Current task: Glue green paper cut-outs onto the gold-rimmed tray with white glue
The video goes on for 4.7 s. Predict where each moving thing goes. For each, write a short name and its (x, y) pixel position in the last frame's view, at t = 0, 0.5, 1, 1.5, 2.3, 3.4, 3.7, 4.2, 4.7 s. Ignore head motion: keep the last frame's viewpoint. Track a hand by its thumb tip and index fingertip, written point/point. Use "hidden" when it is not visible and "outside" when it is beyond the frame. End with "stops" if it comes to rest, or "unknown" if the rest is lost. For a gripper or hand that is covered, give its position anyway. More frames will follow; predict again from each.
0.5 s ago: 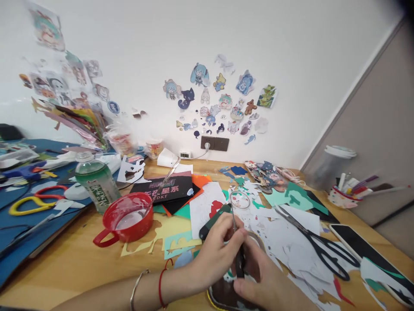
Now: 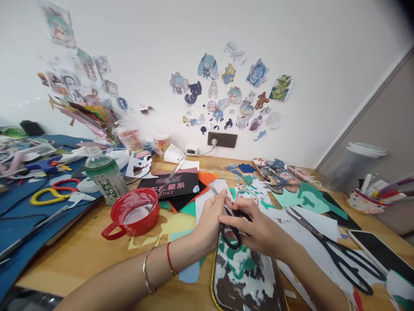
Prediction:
small black-handled scissors: (229, 223) (277, 204) (263, 222) (259, 229) (259, 231) (259, 231) (262, 236) (270, 215) (254, 217)
left hand: (228, 189)/(231, 209) (233, 217)/(230, 227) (220, 231)/(227, 221) (214, 302)/(232, 222) (213, 300)/(230, 218) (216, 302)/(232, 222) (218, 302)/(232, 221) (218, 297)/(231, 219) (222, 236)/(220, 232)
right hand: (235, 231)/(221, 219) (272, 204)/(267, 199) (250, 219)/(246, 223) (246, 226)/(241, 227) (244, 225)/(242, 233) (249, 231)/(238, 217) (247, 233)/(239, 228) (263, 210)/(261, 198) (242, 224)/(244, 209)

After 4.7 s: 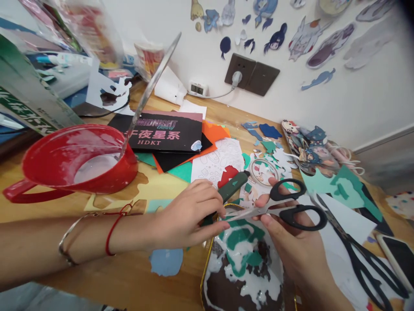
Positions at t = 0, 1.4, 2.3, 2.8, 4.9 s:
small black-handled scissors: (281, 207) (306, 210) (291, 221) (302, 222) (283, 187)
left hand: (227, 227)/(224, 218) (233, 259)/(235, 211) outside/(245, 215) outside/(245, 214) unknown
right hand: (263, 217)/(271, 195) (264, 213)/(270, 211) (258, 214)/(259, 218) (263, 214)/(268, 217) (309, 191)/(298, 195)

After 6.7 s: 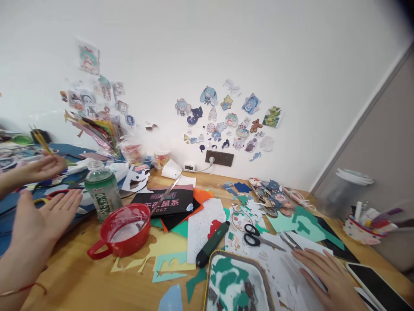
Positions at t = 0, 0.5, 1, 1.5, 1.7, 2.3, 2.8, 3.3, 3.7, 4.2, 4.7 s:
yellow tweezers: (41, 142) (91, 179) (181, 248) (234, 257) (229, 266) (227, 262) (236, 272) (237, 261) (242, 255) (244, 283) (240, 293)
right hand: (302, 272)/(292, 255) (302, 277)/(291, 262) (258, 286)/(242, 267) (249, 272)/(240, 259) (243, 275)/(237, 272) (253, 293)/(245, 299) (261, 295)/outside (256, 280)/(259, 295) (251, 271)/(247, 266) (258, 304)/outside outside

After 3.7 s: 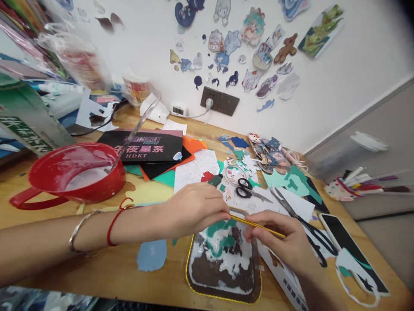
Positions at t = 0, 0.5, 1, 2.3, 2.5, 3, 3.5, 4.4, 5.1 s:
yellow tweezers: (254, 225) (248, 252) (241, 261) (256, 253) (251, 250) (253, 246) (246, 248) (255, 250) (250, 253)
green paper cut-out with glue: (220, 237) (220, 237) (220, 237) (220, 237) (214, 230) stops
left hand: (230, 217)/(227, 215) (206, 205)/(215, 198) (207, 200)/(207, 202) stops
right hand: (250, 229)/(244, 224) (247, 252)/(250, 261) (248, 262)/(239, 269) (259, 248)/(262, 262) (255, 247)/(263, 257) (256, 239)/(268, 253) (247, 243)/(257, 254) (255, 245)/(268, 257) (251, 247)/(265, 257)

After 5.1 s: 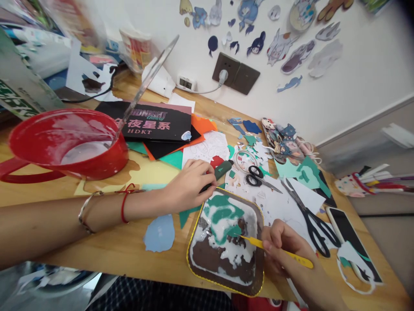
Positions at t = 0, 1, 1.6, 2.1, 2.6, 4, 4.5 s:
yellow tweezers: (275, 251) (346, 286) (260, 222) (265, 228) (248, 218) (255, 233) (257, 258)
green paper cut-out with glue: (224, 219) (264, 251) (222, 220) (222, 221) (221, 222) (220, 219) (220, 219)
right hand: (265, 238)/(278, 248) (328, 262)/(342, 278) (250, 212)/(261, 220) (250, 216)/(261, 224) (237, 213)/(246, 220) (240, 226)/(250, 235) (245, 250)/(255, 265)

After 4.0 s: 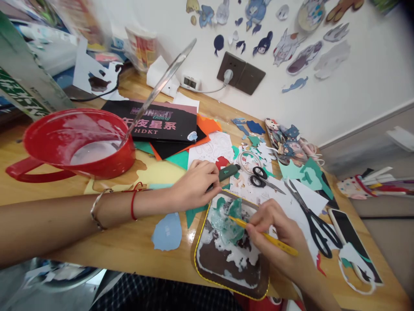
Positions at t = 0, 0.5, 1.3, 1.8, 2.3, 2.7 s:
yellow tweezers: (262, 235) (265, 259) (274, 263) (263, 234) (265, 224) (268, 223)
right hand: (247, 227)/(257, 237) (253, 251)/(263, 266) (260, 257)/(271, 273) (254, 226)/(260, 235) (257, 218)/(264, 229) (259, 215)/(268, 222)

